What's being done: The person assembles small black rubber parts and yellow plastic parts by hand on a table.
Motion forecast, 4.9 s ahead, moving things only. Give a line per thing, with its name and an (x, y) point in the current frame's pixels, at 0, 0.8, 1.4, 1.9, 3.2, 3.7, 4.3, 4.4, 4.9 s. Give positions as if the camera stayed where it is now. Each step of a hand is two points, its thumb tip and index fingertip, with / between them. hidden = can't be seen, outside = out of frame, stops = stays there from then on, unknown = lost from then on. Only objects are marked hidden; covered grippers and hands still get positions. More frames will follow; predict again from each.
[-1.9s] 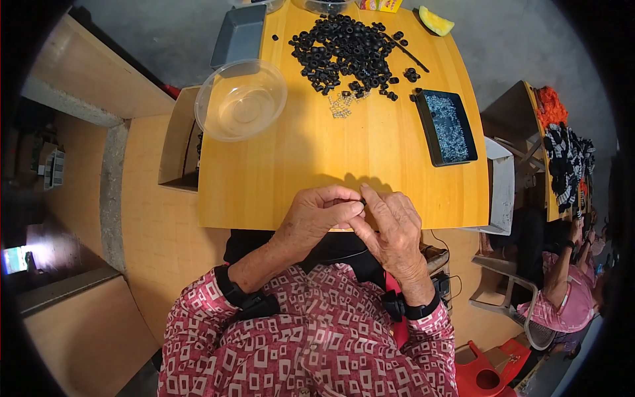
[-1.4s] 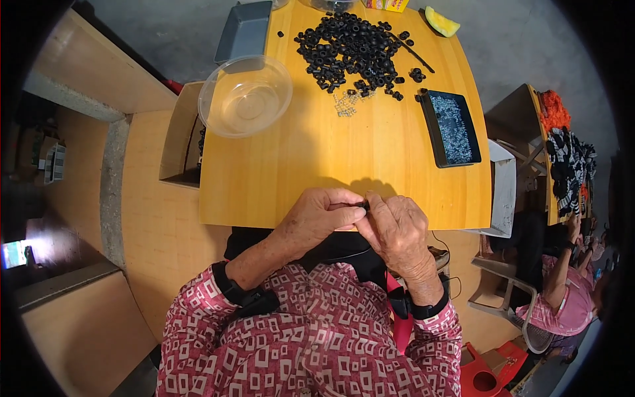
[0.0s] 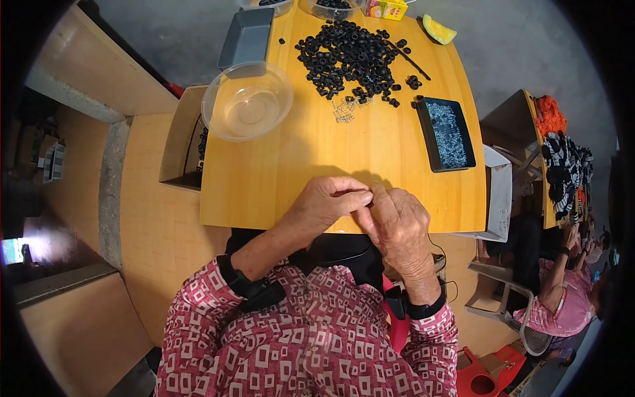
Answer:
black round assembled part: (371, 201) (376, 198) (368, 205) hidden (369, 196) (368, 207) (365, 219) (367, 224) (383, 208)
left hand: (368, 195)/(369, 199) (368, 194)/(375, 197) (357, 177)/(367, 180) (371, 167)/(394, 181) (369, 200)/(370, 205) (360, 183)/(366, 185) (379, 172)/(402, 188) (383, 175)/(404, 192) (377, 201)/(379, 199)
right hand: (362, 205)/(376, 187) (359, 206)/(372, 179) (362, 205)/(376, 195) (352, 207)/(365, 204) (358, 208)/(373, 184) (361, 207)/(381, 211) (362, 217)/(372, 214) (363, 220)/(375, 218) (375, 205)/(393, 212)

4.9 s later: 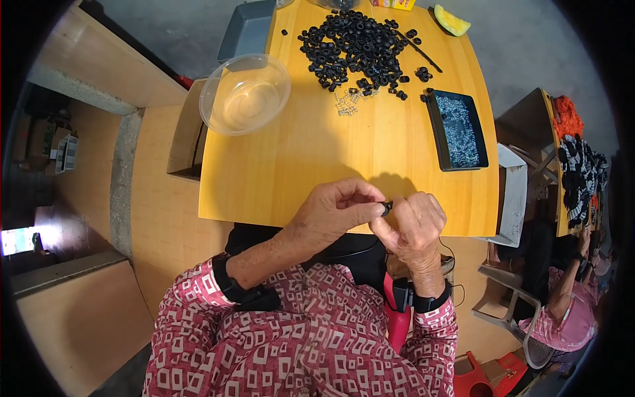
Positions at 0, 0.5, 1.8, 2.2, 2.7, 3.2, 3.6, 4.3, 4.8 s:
black round assembled part: (385, 207) (376, 200) hidden (385, 216) (380, 238) (386, 214) (377, 210) (381, 216) (374, 218)
left hand: (377, 200)/(380, 197) (372, 201)/(373, 198) (389, 193)/(406, 175) (370, 193)/(381, 191) (405, 206)/(419, 191) (377, 200)/(381, 197) (374, 216)/(374, 215) (371, 212)/(373, 213) (374, 204)/(373, 203)
right hand: (377, 204)/(396, 212) (363, 206)/(382, 202) (353, 220)/(371, 213) (376, 212)/(396, 220) (361, 224)/(383, 225) (378, 213)/(403, 226) (373, 213)/(390, 221) (373, 216)/(395, 220) (369, 218)/(386, 220)

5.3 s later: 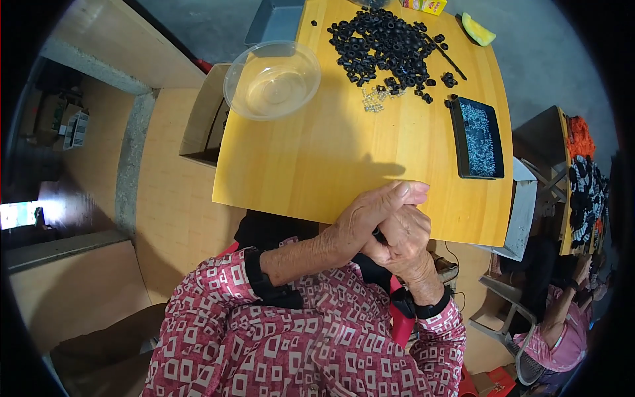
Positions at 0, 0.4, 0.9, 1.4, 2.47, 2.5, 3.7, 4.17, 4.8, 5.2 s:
black round assembled part: (386, 216) (383, 214) (366, 201) hidden hidden hidden hidden hidden hidden hidden
left hand: (401, 192)/(421, 189) (372, 190)/(380, 181) (347, 203)/(355, 184) (218, 135)/(216, 117) (347, 195)/(356, 192) (347, 195)/(355, 192) (351, 175)/(357, 172) (345, 177)/(350, 171) (156, 202)/(158, 187) (65, 318)/(61, 311)
right hand: (364, 226)/(377, 223) (374, 209)/(396, 221) (350, 203)/(377, 209) (337, 192)/(339, 171) (426, 112)/(428, 100) (425, 112)/(427, 102) (396, 121)/(395, 111) (408, 130)/(404, 117) (391, 119)/(394, 117) (394, 118)/(394, 115)

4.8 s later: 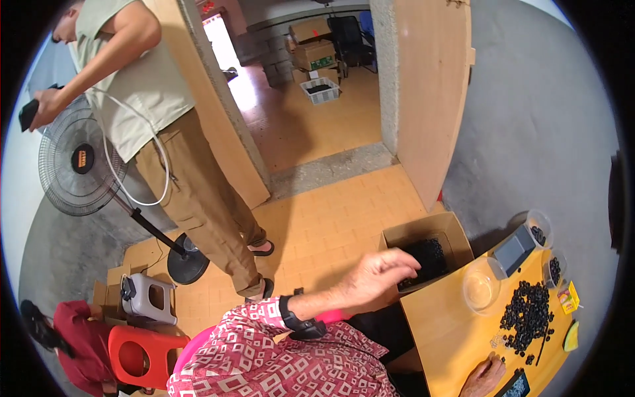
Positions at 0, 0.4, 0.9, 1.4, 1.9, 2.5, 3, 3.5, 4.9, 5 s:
small black plug: hidden hidden hidden hidden hidden (459, 355) (462, 352) (469, 354) (489, 350) (489, 350)
left hand: (407, 271)/(415, 267) (230, 168)/(229, 159) (203, 178)/(208, 175) (382, 246)/(387, 245) (471, 347)/(474, 346) (461, 350)/(462, 350) (460, 351)/(463, 349) (465, 357)/(469, 355) (467, 363)/(478, 358) (464, 364)/(474, 357)
right hand: (494, 355)/(495, 356) (494, 356)/(495, 354) (495, 357)/(495, 356) (489, 361)/(495, 354) (488, 365)/(496, 359) (463, 364)/(479, 352) (497, 368)/(503, 363) (507, 356)/(512, 352) (475, 362)/(480, 364) (472, 360)/(476, 361)

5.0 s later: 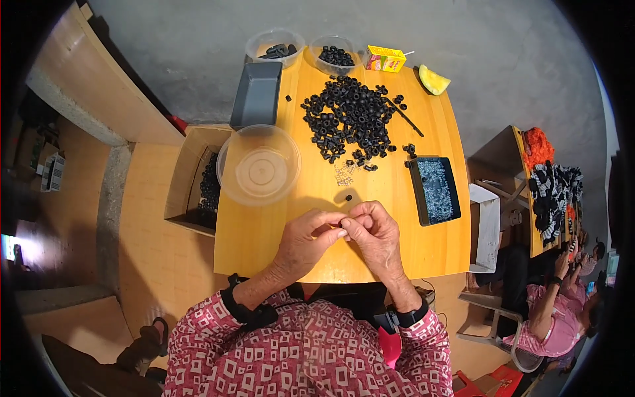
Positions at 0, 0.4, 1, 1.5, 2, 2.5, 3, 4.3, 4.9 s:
black ring-shaped housing: hidden (327, 223) (320, 216) (329, 217) (345, 235) (351, 241) (346, 240) (321, 221) (341, 229)
small black plug: (348, 198) (348, 198) (348, 198) (348, 198) (348, 198) (348, 198) (348, 198) (343, 211) (351, 237)
tiny metal spring: hidden hidden hidden (356, 195) (361, 232) (356, 242) (349, 244) hidden hidden
left hand: (343, 234)/(343, 219) (329, 232)/(330, 219) (320, 221)/(326, 209) (324, 218)/(333, 212) (340, 236)/(347, 229) (346, 248)/(352, 236) (343, 244)/(349, 234) (317, 227)/(323, 219) (340, 237)/(343, 223)
right hand: (345, 223)/(351, 216) (346, 208)/(347, 206) (338, 168)/(345, 165) (363, 200)/(362, 194) (364, 235)/(364, 230) (360, 246)/(363, 238) (357, 250)/(358, 239) (348, 218)/(348, 209) (351, 243)/(355, 232)

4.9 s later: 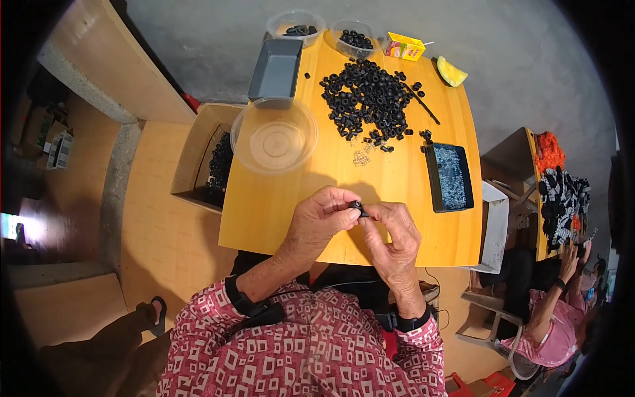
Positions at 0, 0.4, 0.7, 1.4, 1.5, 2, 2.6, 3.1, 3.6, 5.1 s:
black ring-shaped housing: (355, 205) (354, 208) (355, 205) (351, 202) (350, 201) (351, 205) (357, 211) (366, 222) (364, 225) (369, 231)
small black plug: (365, 213) (361, 215) (364, 212) (363, 210) (361, 210) (361, 217) (367, 221) (376, 223) (372, 224) hidden
left hand: (354, 214)/(357, 200) (354, 216)/(357, 204) (353, 212)/(356, 201) (350, 210)/(352, 197) (349, 209)/(350, 198) (351, 212)/(353, 202) (354, 218)/(360, 208) (361, 228)/(368, 217) (360, 231)/(367, 220) (362, 233)/(369, 227)
right hand: (365, 221)/(369, 209) (361, 224)/(365, 210) (361, 219)/(365, 203) (359, 218)/(363, 204) (357, 219)/(362, 205) (360, 224)/(369, 213) (369, 227)/(373, 217) (379, 230)/(381, 218) (377, 231)/(377, 215) (368, 239)/(370, 224)

